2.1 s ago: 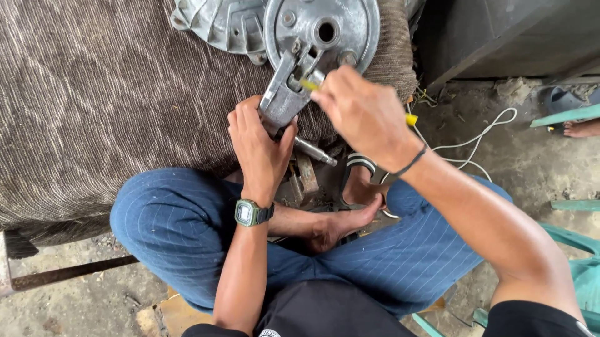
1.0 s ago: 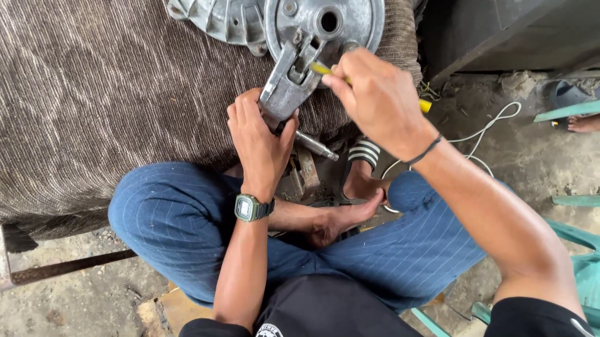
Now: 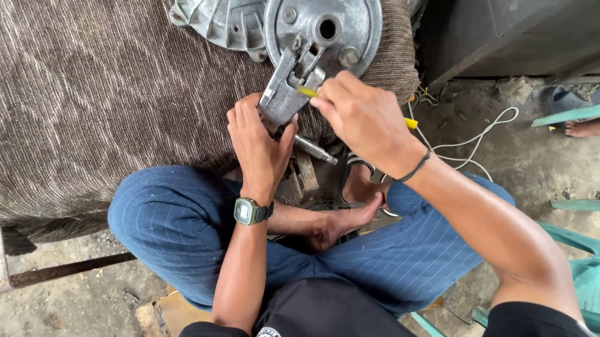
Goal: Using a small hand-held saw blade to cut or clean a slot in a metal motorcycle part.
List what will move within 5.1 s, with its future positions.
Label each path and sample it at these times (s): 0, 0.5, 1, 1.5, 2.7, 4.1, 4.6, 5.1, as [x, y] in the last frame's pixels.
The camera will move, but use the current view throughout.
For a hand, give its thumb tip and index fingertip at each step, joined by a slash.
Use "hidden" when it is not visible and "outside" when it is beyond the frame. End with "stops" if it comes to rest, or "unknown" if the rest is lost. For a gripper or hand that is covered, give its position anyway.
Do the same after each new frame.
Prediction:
yellow hacksaw blade: [357, 108] [368, 95] [373, 90] [363, 102] [368, 91] [373, 91] [363, 103] [354, 111]
right hand: [318, 100]/[328, 100] [325, 82]/[340, 89] [334, 82]/[347, 82] [323, 92]/[337, 99] [329, 82]/[339, 82] [335, 81]/[345, 83] [323, 92]/[335, 99] [316, 103]/[327, 106]

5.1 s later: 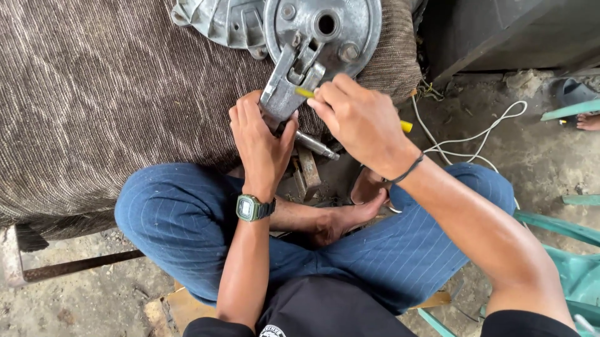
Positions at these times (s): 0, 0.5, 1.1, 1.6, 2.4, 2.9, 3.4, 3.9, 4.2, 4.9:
yellow hacksaw blade: [353, 109] [365, 96] [361, 100] [367, 92] [367, 94] [362, 101] [361, 101] [369, 91] [366, 91] [357, 95]
right hand: [316, 101]/[327, 103] [324, 81]/[335, 89] [322, 87]/[334, 96] [329, 83]/[339, 85] [328, 84]/[340, 89] [324, 90]/[335, 96] [323, 90]/[332, 96] [329, 79]/[341, 89] [328, 81]/[339, 84] [318, 84]/[329, 93]

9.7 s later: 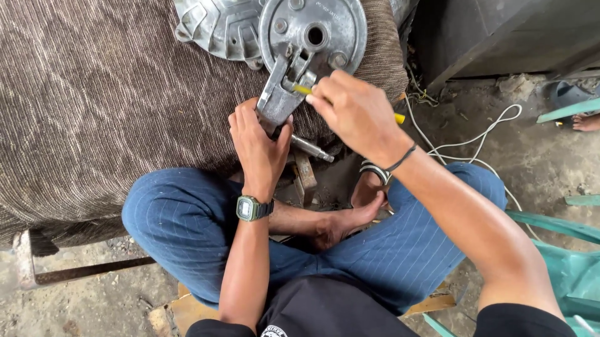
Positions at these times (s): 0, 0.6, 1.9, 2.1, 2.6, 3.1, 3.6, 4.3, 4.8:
yellow hacksaw blade: [349, 103] [353, 102] [353, 100] [351, 100] [345, 107] [357, 97] [357, 95] [356, 98] [359, 93]
right hand: [314, 97]/[324, 103] [318, 95]/[329, 101] [318, 91]/[327, 98] [315, 92]/[325, 100] [310, 101]/[318, 101] [322, 86]/[332, 94] [321, 88]/[331, 95] [322, 91]/[329, 98] [323, 86]/[333, 89]

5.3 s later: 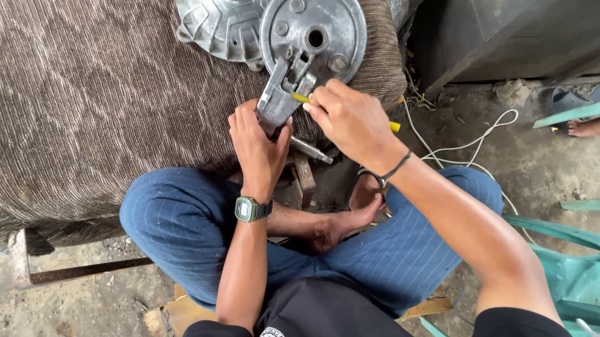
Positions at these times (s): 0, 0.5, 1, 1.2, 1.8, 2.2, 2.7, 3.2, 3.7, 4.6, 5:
yellow hacksaw blade: [345, 111] [352, 104] [354, 97] [346, 107] [348, 106] [358, 95] [363, 70] [350, 73] [346, 62] [338, 59] [336, 57]
right hand: [312, 104]/[319, 113] [319, 92]/[326, 102] [318, 89]/[330, 97] [311, 100]/[320, 106] [317, 96]/[326, 106] [321, 83]/[334, 97] [310, 79]/[330, 89] [306, 99]/[324, 91] [297, 95]/[319, 84] [294, 99]/[318, 78] [295, 99]/[322, 77]

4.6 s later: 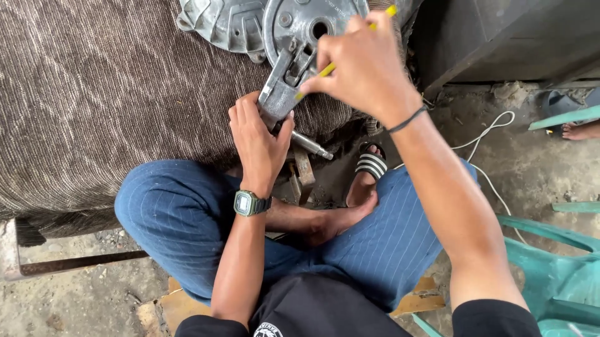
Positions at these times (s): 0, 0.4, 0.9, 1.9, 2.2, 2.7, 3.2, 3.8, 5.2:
yellow hacksaw blade: [346, 53] [343, 51] [348, 43] [346, 59] [349, 56] [361, 48] [351, 53] [340, 59] [356, 40]
right hand: [299, 91]/[324, 71] [300, 92]/[329, 70] [301, 82]/[330, 64] [299, 96]/[330, 79] [303, 91]/[334, 74] [312, 82]/[344, 66] [305, 88]/[334, 69] [297, 95]/[323, 77] [308, 79]/[338, 61]

